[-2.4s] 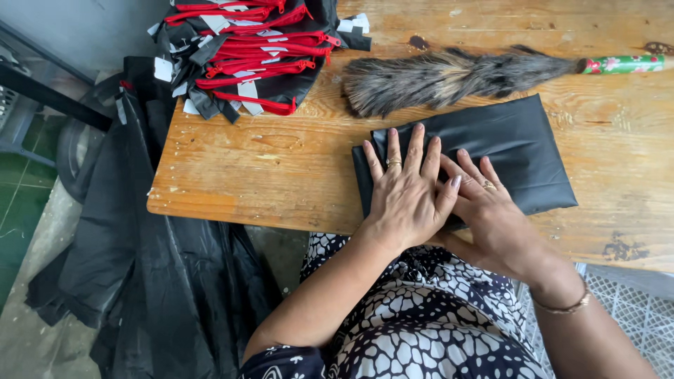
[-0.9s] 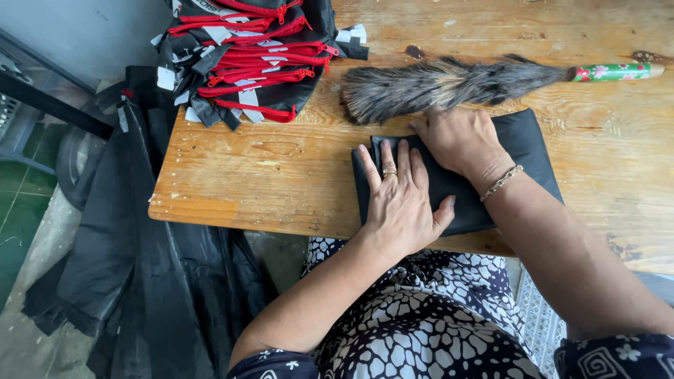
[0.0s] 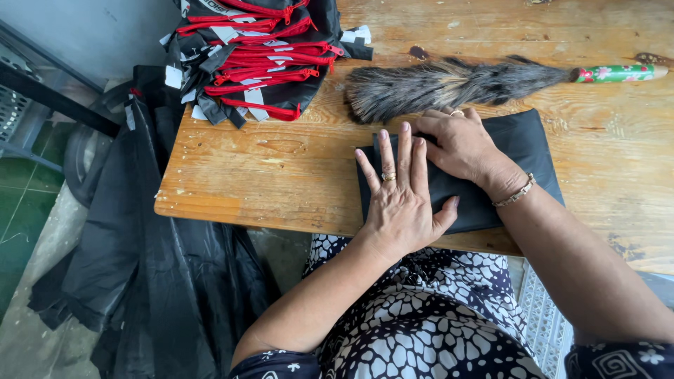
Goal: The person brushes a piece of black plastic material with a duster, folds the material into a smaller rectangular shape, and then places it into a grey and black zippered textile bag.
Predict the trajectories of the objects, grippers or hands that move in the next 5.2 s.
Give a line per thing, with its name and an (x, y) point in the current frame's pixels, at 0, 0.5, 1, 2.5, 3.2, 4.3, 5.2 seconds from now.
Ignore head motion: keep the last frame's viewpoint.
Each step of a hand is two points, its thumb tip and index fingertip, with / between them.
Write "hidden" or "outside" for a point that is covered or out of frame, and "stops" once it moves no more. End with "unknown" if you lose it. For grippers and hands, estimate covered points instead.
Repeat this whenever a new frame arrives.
folded black plastic sheet: (469, 184) (468, 182) (470, 168) (429, 166) (408, 178) (422, 167) (472, 136)
left hand: (454, 201)/(420, 139) (456, 203)/(414, 139) (458, 207)/(412, 150) (434, 202)/(418, 159) (393, 187)/(363, 117) (430, 174)/(365, 152) (456, 195)/(424, 121)
right hand: (412, 143)/(412, 136) (412, 141)/(416, 153) (418, 171)/(428, 130) (419, 208)/(467, 153) (420, 214)/(404, 186) (430, 195)/(479, 135) (475, 181)/(527, 89)

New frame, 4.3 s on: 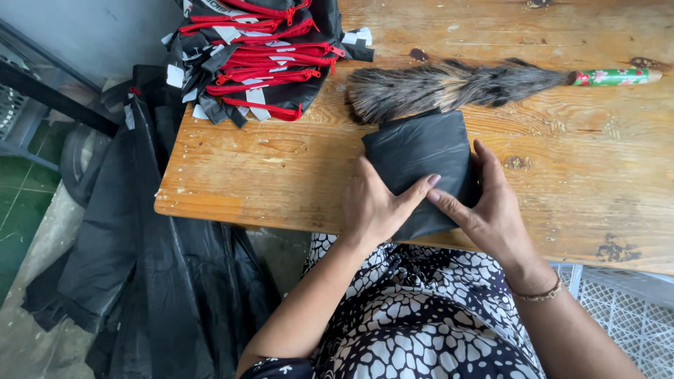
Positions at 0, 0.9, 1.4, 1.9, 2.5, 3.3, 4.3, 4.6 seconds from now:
folded black plastic sheet: (421, 168) (470, 138) (465, 142) (473, 156) (480, 159) (485, 144) (466, 163) (466, 172)
left hand: (429, 175)/(365, 153) (455, 196)/(424, 124) (458, 192)/(426, 131) (423, 189)/(457, 97) (434, 181)/(476, 120) (461, 187)/(468, 133) (458, 219)/(418, 133) (464, 215)/(438, 182)
right hand: (428, 196)/(477, 138) (474, 182)/(525, 93) (446, 181)/(475, 146) (468, 196)/(517, 151) (458, 206)/(461, 166) (504, 185)/(551, 95) (444, 209)/(465, 147) (440, 217)/(476, 168)

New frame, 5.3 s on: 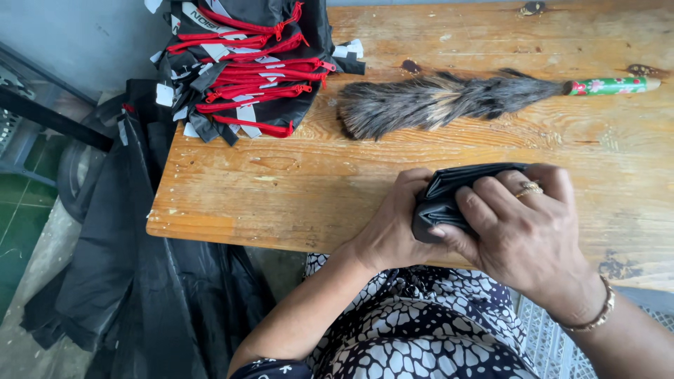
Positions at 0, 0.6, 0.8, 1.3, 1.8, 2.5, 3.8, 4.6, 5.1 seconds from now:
folded black plastic sheet: (463, 198) (470, 183) (475, 189) (477, 194) (478, 191) (449, 202) (448, 206) (457, 204) (462, 199)
left hand: (459, 254)/(432, 192) (453, 221)/(422, 175) (459, 232)/(430, 173) (458, 233)/(437, 181) (454, 217)/(431, 174) (443, 162)/(416, 179) (424, 190)/(401, 166) (477, 199)/(454, 147) (461, 202)/(446, 154)
right hand: (428, 227)/(461, 198) (494, 200)/(542, 123) (480, 213)/(509, 156) (487, 214)/(513, 172) (491, 209)/(545, 151) (431, 206)/(453, 142) (430, 209)/(448, 148) (430, 217)/(446, 149) (427, 209)/(444, 152)

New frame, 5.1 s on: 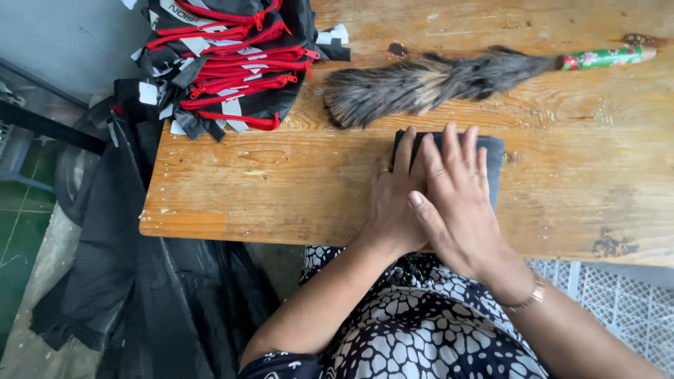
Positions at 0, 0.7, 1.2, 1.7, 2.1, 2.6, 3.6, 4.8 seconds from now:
folded black plastic sheet: (448, 184) (431, 171) (457, 163) (458, 166) (449, 173) (454, 169) (444, 166) (429, 173)
left hand: (449, 187)/(432, 139) (451, 186)/(372, 135) (455, 212)/(412, 140) (441, 212)/(411, 145) (440, 214)/(413, 152) (436, 210)/(412, 157) (438, 190)/(407, 148) (416, 137)/(393, 150)
right hand: (411, 196)/(427, 137) (440, 182)/(485, 141) (465, 214)/(510, 112) (467, 224)/(509, 112) (452, 206)/(473, 156) (454, 212)/(479, 141) (482, 163)/(502, 139) (408, 188)/(438, 130)

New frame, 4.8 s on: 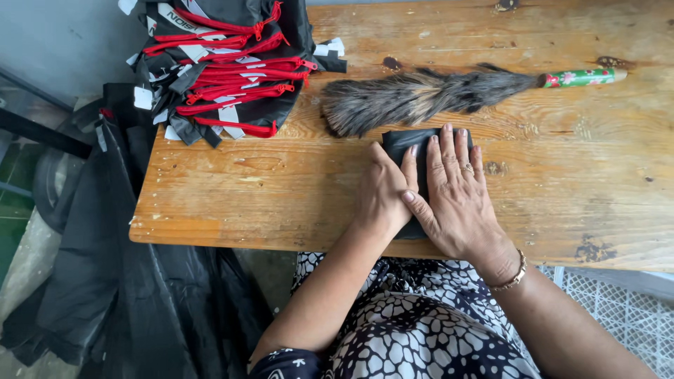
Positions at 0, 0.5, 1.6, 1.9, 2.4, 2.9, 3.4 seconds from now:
left hand: (413, 147)/(389, 159) (415, 149)/(385, 150) (437, 218)/(436, 153) (434, 230)/(432, 152) (430, 238)/(432, 152) stops
right hand: (405, 196)/(434, 140) (408, 184)/(436, 142) (444, 196)/(451, 141) (438, 191)/(449, 142) (405, 191)/(437, 139) (413, 187)/(439, 139) (420, 191)/(461, 135)

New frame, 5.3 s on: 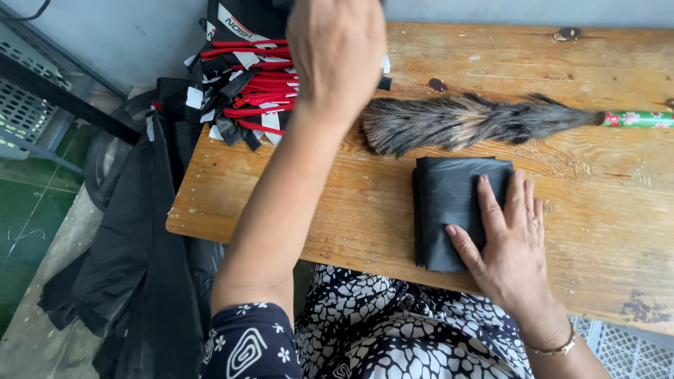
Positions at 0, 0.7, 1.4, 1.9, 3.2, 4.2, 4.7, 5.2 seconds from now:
folded black plastic sheet: (461, 213) (544, 233) (496, 247) (506, 247) (506, 250) (475, 254) (480, 248) (476, 246)
grey-black VISION bag with red zipper: (284, 4) (437, 138) (430, 133) (423, 147) (422, 135) (423, 152) (412, 163) (415, 160)
left hand: outside/(372, 0) (517, 188)/(508, 138) (434, 196)/(452, 184) (480, 253)/(441, 205) (419, 196)/(409, 185) (420, 207)/(417, 218) (393, 224)/(399, 230) (396, 235)/(392, 235)
right hand: (452, 233)/(484, 179) (534, 269)/(589, 191) (505, 295)/(525, 197) (511, 289)/(525, 193) (518, 267)/(505, 207) (473, 261)/(503, 170) (487, 250)/(491, 182) (488, 246)/(496, 184)

